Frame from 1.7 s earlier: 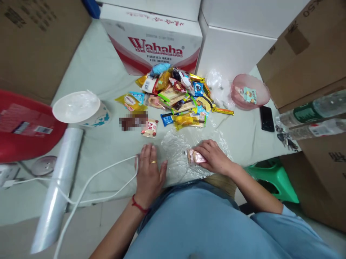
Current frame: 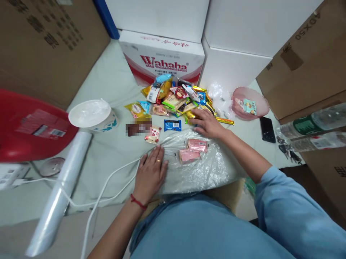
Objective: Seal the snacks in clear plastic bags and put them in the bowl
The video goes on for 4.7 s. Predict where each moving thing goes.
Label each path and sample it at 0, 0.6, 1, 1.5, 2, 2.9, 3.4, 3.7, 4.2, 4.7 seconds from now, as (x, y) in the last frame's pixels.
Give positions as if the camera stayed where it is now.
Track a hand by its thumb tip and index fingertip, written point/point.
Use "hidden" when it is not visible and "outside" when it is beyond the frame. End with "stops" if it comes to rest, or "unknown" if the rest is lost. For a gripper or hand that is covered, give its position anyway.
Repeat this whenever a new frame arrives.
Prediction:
pink wrapped snack: (197, 145) (197, 145) (197, 146) (203, 143) (187, 156) (190, 158) stops
clear plastic wrap piece: (195, 162) (194, 165) (195, 166) (196, 166) (191, 168) (185, 165) (192, 159) (189, 157) (182, 154) (184, 152)
left hand: (166, 163)/(165, 148) (165, 175)/(176, 166) (174, 162)/(177, 148) (176, 162)/(177, 148) (177, 163)/(176, 147) (165, 161)/(165, 146) (172, 178)/(171, 165) (165, 167)/(165, 171) (155, 181)/(158, 177) (164, 156)/(163, 159)
right hand: (194, 128)/(189, 121) (212, 155)/(207, 153) (200, 149)/(199, 145) (208, 147)/(205, 143) (191, 162)/(185, 152) (200, 180)/(190, 158) (206, 175)/(205, 169) (209, 161)/(206, 165) (197, 145)/(196, 147) (197, 144)/(196, 146)

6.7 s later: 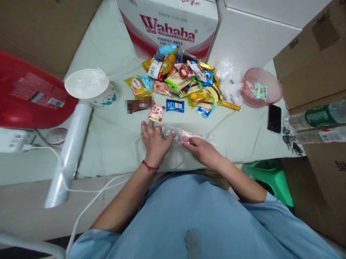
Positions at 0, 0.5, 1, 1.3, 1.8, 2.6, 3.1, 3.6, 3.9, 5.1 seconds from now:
pink wrapped snack: (189, 137) (193, 136) (193, 137) (183, 133) (184, 130) (263, 98) (257, 89) (252, 81) (253, 81) (256, 82)
pink wrapped snack: (189, 135) (193, 135) (193, 136) (183, 132) (184, 129) (262, 97) (257, 87) (253, 79) (253, 80) (256, 81)
clear plastic wrap piece: (187, 136) (197, 138) (198, 137) (182, 132) (184, 130) (263, 98) (257, 88) (253, 80) (253, 80) (257, 82)
clear plastic wrap piece: hidden hidden hidden hidden hidden hidden hidden hidden (235, 89) (197, 126)
left hand: (169, 130)/(163, 129) (197, 149)/(194, 138) (191, 150)/(194, 136) (189, 151)/(193, 142) (168, 142)/(172, 141) (180, 145)/(180, 141) (168, 158)/(175, 154) (168, 158)/(175, 154) (167, 156)/(173, 155) (186, 129)/(180, 129)
right hand: (187, 148)/(180, 146) (194, 155)/(186, 154) (210, 138)/(211, 139) (185, 129)/(185, 128) (184, 136)/(186, 133) (271, 97)/(265, 95) unknown

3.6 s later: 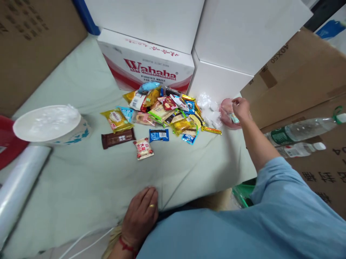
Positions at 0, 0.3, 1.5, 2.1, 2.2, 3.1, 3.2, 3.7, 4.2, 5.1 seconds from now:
clear plastic wrap piece: hidden (214, 115) (181, 152) (180, 151) (180, 151) (177, 151) (180, 151) (165, 155) (172, 168) (177, 164)
left hand: (153, 199)/(161, 191) (152, 198)/(158, 194) (172, 163)/(166, 161) (171, 164)/(168, 162) (171, 163)/(170, 161) (186, 169)/(181, 157) (168, 159)/(174, 153) (153, 151)/(167, 145) (148, 150)/(151, 148) (163, 174)/(166, 173)
right hand: (234, 102)/(229, 102) (220, 116)/(218, 117) (204, 159)/(200, 160) (196, 158)/(196, 157) (197, 157)/(198, 158) (192, 155)/(187, 154) (199, 147)/(194, 145) (197, 161)/(187, 145) (190, 166)/(190, 165) (199, 157)/(197, 158)

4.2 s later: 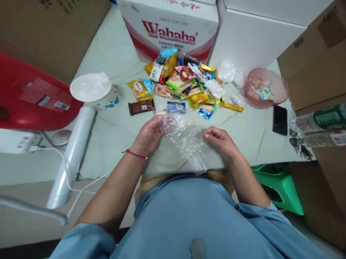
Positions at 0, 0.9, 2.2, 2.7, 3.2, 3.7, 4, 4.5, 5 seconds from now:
clear plastic wrap piece: (187, 140) (192, 139) (288, 189) (288, 189) hidden hidden hidden hidden hidden
clear plastic wrap piece: (239, 100) (239, 100) (239, 100) (240, 98) (201, 133) (189, 135) (189, 136) (186, 133) (189, 136)
left hand: (164, 116)/(167, 116) (177, 141)/(181, 141) (172, 137)/(174, 137) (171, 152)/(174, 150) (195, 134)/(194, 129) (185, 139)/(181, 140) (189, 140)/(187, 140) (186, 138)/(184, 140) (175, 133)/(171, 136)
right hand: (203, 135)/(203, 137) (213, 130)/(212, 132) (319, 197)/(315, 197) (242, 96)/(244, 98) (211, 136)/(211, 139) (216, 130)/(215, 136) (189, 132)/(191, 135) (190, 133)/(194, 135) (209, 131)/(211, 131)

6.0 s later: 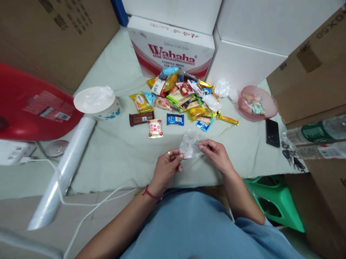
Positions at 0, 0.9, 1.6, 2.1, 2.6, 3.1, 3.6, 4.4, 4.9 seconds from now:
clear plastic wrap piece: (191, 145) (199, 142) (202, 140) (204, 140) (200, 140) (190, 143) (187, 141) (185, 155) (176, 158)
left hand: (188, 155)/(183, 155) (188, 151)/(193, 153) (190, 141)/(185, 144) (191, 138)/(192, 138) (189, 138)/(189, 139) (171, 138)/(168, 141) (156, 135)/(151, 132) (183, 163)/(183, 166) (148, 169)/(141, 161)
right hand: (198, 146)/(198, 149) (214, 149)/(213, 152) (212, 151)/(210, 154) (209, 154)/(207, 157) (216, 150)/(213, 152) (219, 147)/(218, 149) unknown

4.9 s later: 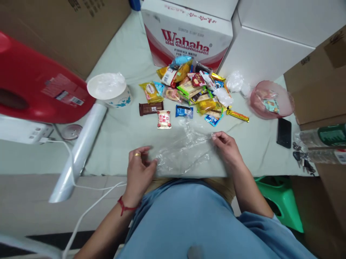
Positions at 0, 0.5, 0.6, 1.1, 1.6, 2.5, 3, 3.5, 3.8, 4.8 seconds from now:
clear plastic wrap piece: (185, 149) (197, 146) (199, 149) (199, 151) (201, 150) (198, 145) (197, 152) (191, 150) (194, 136) (192, 132)
yellow wrapped snack: (208, 106) (208, 106) (208, 106) (208, 106) (208, 106) (223, 99) (191, 139) stops
left hand: (155, 157)/(149, 149) (181, 127)/(181, 129) (176, 126)/(177, 129) (177, 130)/(176, 138) (181, 141)/(186, 137) (181, 147)/(180, 131) (171, 149)/(172, 134) (166, 163)/(171, 160) (162, 142)/(165, 142) (189, 143)/(194, 136)
right hand: (212, 137)/(212, 138) (218, 140)/(218, 142) (224, 142)/(224, 145) (209, 128)/(209, 129) (214, 125)/(217, 130) (222, 109)/(221, 99) (196, 145)/(191, 134) (214, 173)/(207, 167) (220, 147)/(214, 146) (196, 120)/(194, 121)

